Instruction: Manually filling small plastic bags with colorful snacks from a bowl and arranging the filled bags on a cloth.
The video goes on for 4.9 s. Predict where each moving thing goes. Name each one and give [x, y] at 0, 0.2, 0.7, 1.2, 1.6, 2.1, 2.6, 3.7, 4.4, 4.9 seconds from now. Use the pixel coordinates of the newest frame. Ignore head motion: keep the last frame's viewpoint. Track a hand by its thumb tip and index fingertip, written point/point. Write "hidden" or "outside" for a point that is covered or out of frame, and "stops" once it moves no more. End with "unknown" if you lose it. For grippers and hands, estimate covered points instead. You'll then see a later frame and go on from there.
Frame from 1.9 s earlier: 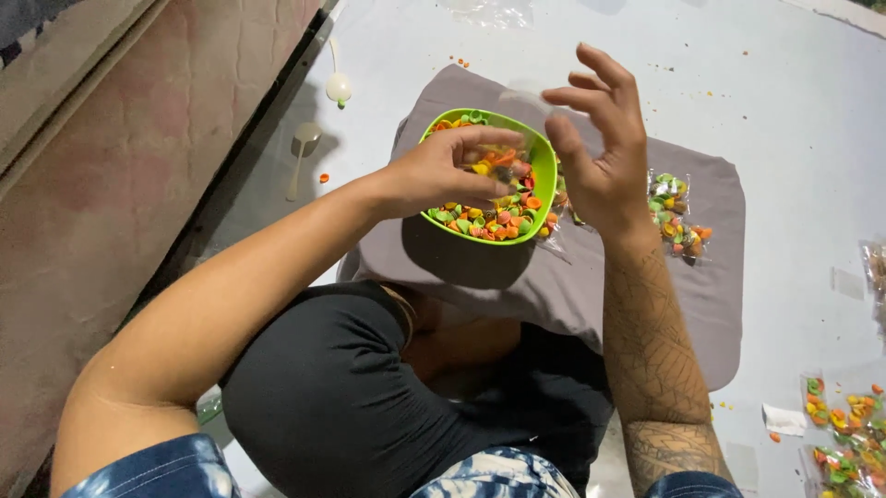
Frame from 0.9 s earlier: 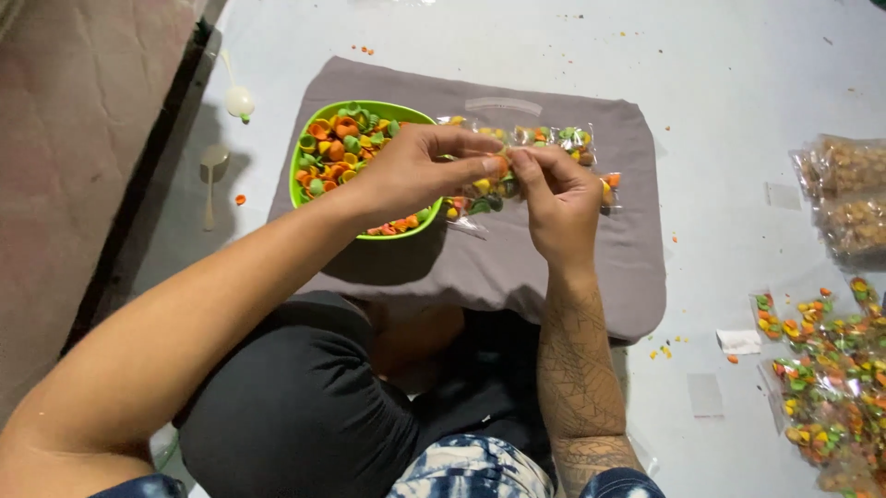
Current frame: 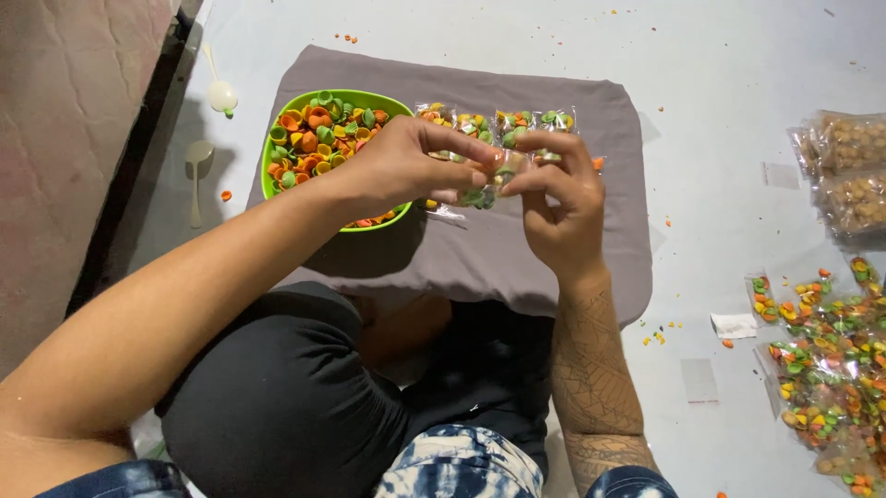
small clear bag of colorful snacks: [507, 166] [488, 166] [488, 152] [474, 195] [473, 206] stops
small clear plastic snack bag: hidden hidden hidden hidden hidden hidden hidden hidden [32, 364] [315, 289]
left hand: [477, 180]/[490, 159] [474, 174]/[486, 151] [460, 119]/[461, 112] [404, 115]/[431, 68] [58, 254]/[56, 207] [142, 435]/[123, 426] [136, 429]/[136, 423] [85, 442]/[96, 450] [18, 395]/[5, 398] [342, 276]/[332, 214]
right hand: [524, 168]/[501, 190] [477, 210]/[474, 177] [492, 173]/[505, 143] [468, 203]/[472, 184] [452, 301]/[444, 295] [465, 367]/[460, 361] [453, 377]/[451, 371] [455, 361]/[449, 355] [462, 360]/[459, 350] [404, 319]/[422, 225]

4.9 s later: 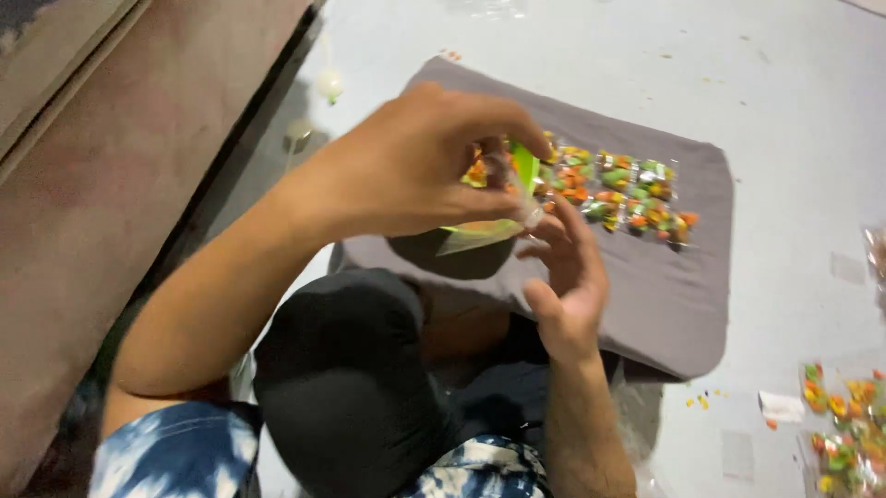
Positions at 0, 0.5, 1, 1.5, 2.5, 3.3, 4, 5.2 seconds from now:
small clear plastic snack bag: [491, 221] [572, 237] [563, 239] [548, 237] [561, 217] [543, 181] [451, 145] [461, 144]
left hand: [517, 216]/[532, 157] [612, 228]/[616, 227] [567, 232]/[562, 226] [554, 241]/[539, 235] [560, 208]/[587, 164] [525, 194]/[551, 165] [434, 165]/[449, 120] [449, 175]/[451, 122]
right hand: [527, 283]/[556, 204] [579, 243]/[576, 258] [594, 231]/[612, 214] [571, 231]/[588, 211] [568, 241]/[560, 235] [623, 242]/[623, 232] [484, 219]/[478, 202] [474, 129]/[463, 106]

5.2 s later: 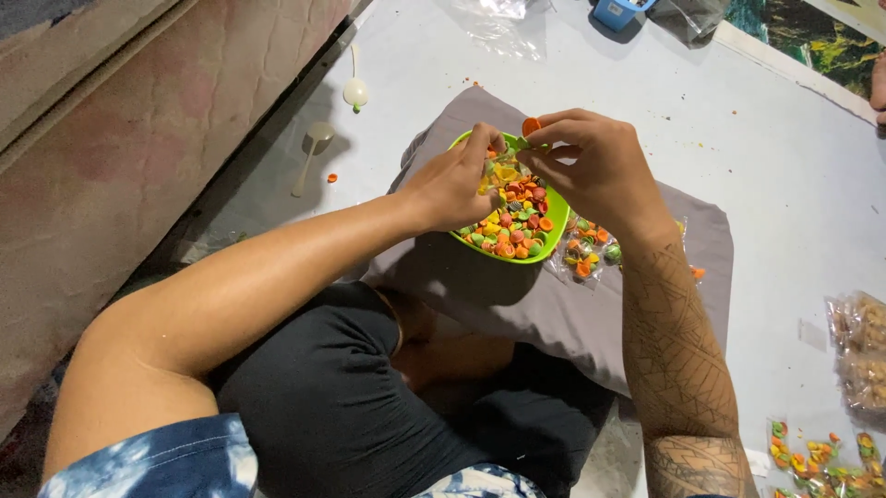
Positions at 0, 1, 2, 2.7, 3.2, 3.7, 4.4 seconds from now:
small clear plastic snack bag: [501, 169] [504, 166] [523, 164] [498, 160] [495, 158] [490, 161] [495, 153]
left hand: [485, 196]/[496, 147] [490, 183]/[506, 135] [528, 202]/[525, 132] [510, 194]/[514, 149] [514, 199]/[516, 161] [506, 192]/[508, 162] [509, 178]/[516, 137]
right hand: [529, 159]/[522, 137] [536, 171]/[524, 155] [545, 144]/[540, 138] [521, 206]/[521, 169] [500, 226]/[505, 202] [563, 168]/[553, 148] [575, 139]/[573, 124]

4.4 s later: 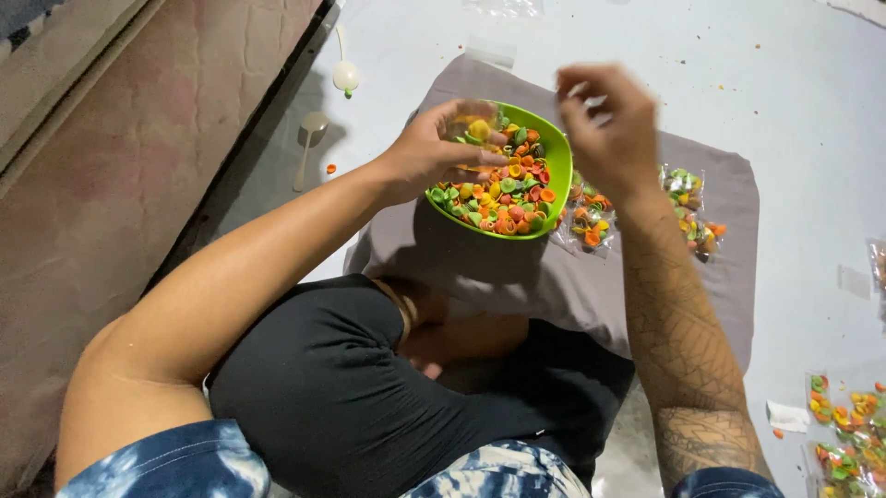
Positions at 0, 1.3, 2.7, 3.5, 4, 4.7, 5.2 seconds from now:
left hand: [490, 157]/[497, 112] [482, 168]/[498, 132] [479, 151]/[495, 105] [469, 153]/[490, 103] [474, 166]/[496, 124] [484, 159]/[505, 110] [491, 155]/[503, 118]
right hand: [558, 108]/[553, 91] [543, 105]/[546, 81] [491, 193]/[495, 178] [502, 194]/[496, 190] [569, 100]/[567, 98] [568, 95]/[573, 63] [495, 189]/[497, 170]

